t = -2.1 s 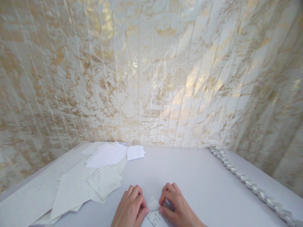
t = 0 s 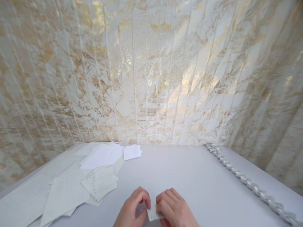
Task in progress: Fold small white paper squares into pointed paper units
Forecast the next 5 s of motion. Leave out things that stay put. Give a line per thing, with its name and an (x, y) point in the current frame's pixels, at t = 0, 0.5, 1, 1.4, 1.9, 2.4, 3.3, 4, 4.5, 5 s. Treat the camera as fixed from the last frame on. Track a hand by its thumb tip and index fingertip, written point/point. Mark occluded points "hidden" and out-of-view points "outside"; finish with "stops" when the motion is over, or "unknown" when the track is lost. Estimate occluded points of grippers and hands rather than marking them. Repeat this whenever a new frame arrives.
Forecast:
small folded white paper: (153, 213) (156, 217) (153, 210) (153, 208) (152, 204) (155, 206) (150, 206) (151, 208) (152, 214) (153, 214)
right hand: (158, 209)/(157, 216) outside/(155, 215) (159, 211)/(159, 217) (157, 205)/(159, 207) (158, 209)/(157, 201) (165, 209)/(156, 202) (154, 214)/(150, 202) (156, 214)/(151, 201) (164, 215)/(154, 214) (159, 215)/(153, 216)

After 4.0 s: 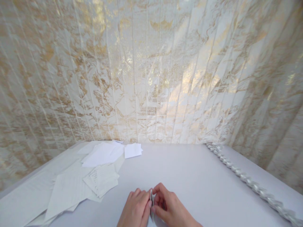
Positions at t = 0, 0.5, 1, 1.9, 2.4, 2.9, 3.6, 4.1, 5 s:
small folded white paper: (151, 204) (152, 210) (154, 210) (152, 209) (153, 209) (152, 204) (154, 205) (154, 202) (152, 200)
right hand: (157, 210)/(151, 198) (164, 212)/(154, 211) (159, 211)/(154, 212) (162, 206)/(156, 201) (164, 206)/(157, 195) (162, 206)/(157, 208) (161, 210)/(154, 212) (158, 200)/(159, 202) (161, 203)/(157, 196)

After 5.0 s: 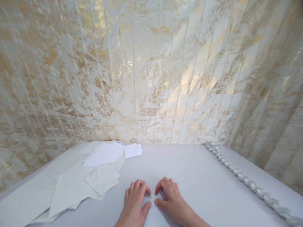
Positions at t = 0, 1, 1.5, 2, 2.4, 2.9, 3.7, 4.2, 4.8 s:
left hand: (146, 206)/(150, 198) (154, 206)/(152, 209) (151, 192)/(150, 200) (148, 193)/(148, 198) (148, 192)/(145, 198) (146, 199)/(147, 204) (144, 194)/(146, 202) (140, 202)/(147, 194) (139, 204)/(148, 195)
right hand: (161, 202)/(157, 195) (157, 207)/(155, 206) (155, 196)/(157, 203) (158, 194)/(158, 196) (164, 187)/(164, 195) (160, 197)/(158, 190) (159, 196)/(155, 196) (162, 201)/(153, 193) (162, 205)/(152, 191)

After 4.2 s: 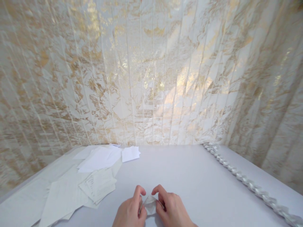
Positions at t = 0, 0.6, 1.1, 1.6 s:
left hand: (137, 207)/(145, 198) (137, 209)/(146, 199) (141, 207)/(147, 199) (131, 219)/(148, 210)
right hand: (160, 205)/(151, 197) (161, 210)/(150, 195) (158, 209)/(150, 196) (172, 208)/(156, 212)

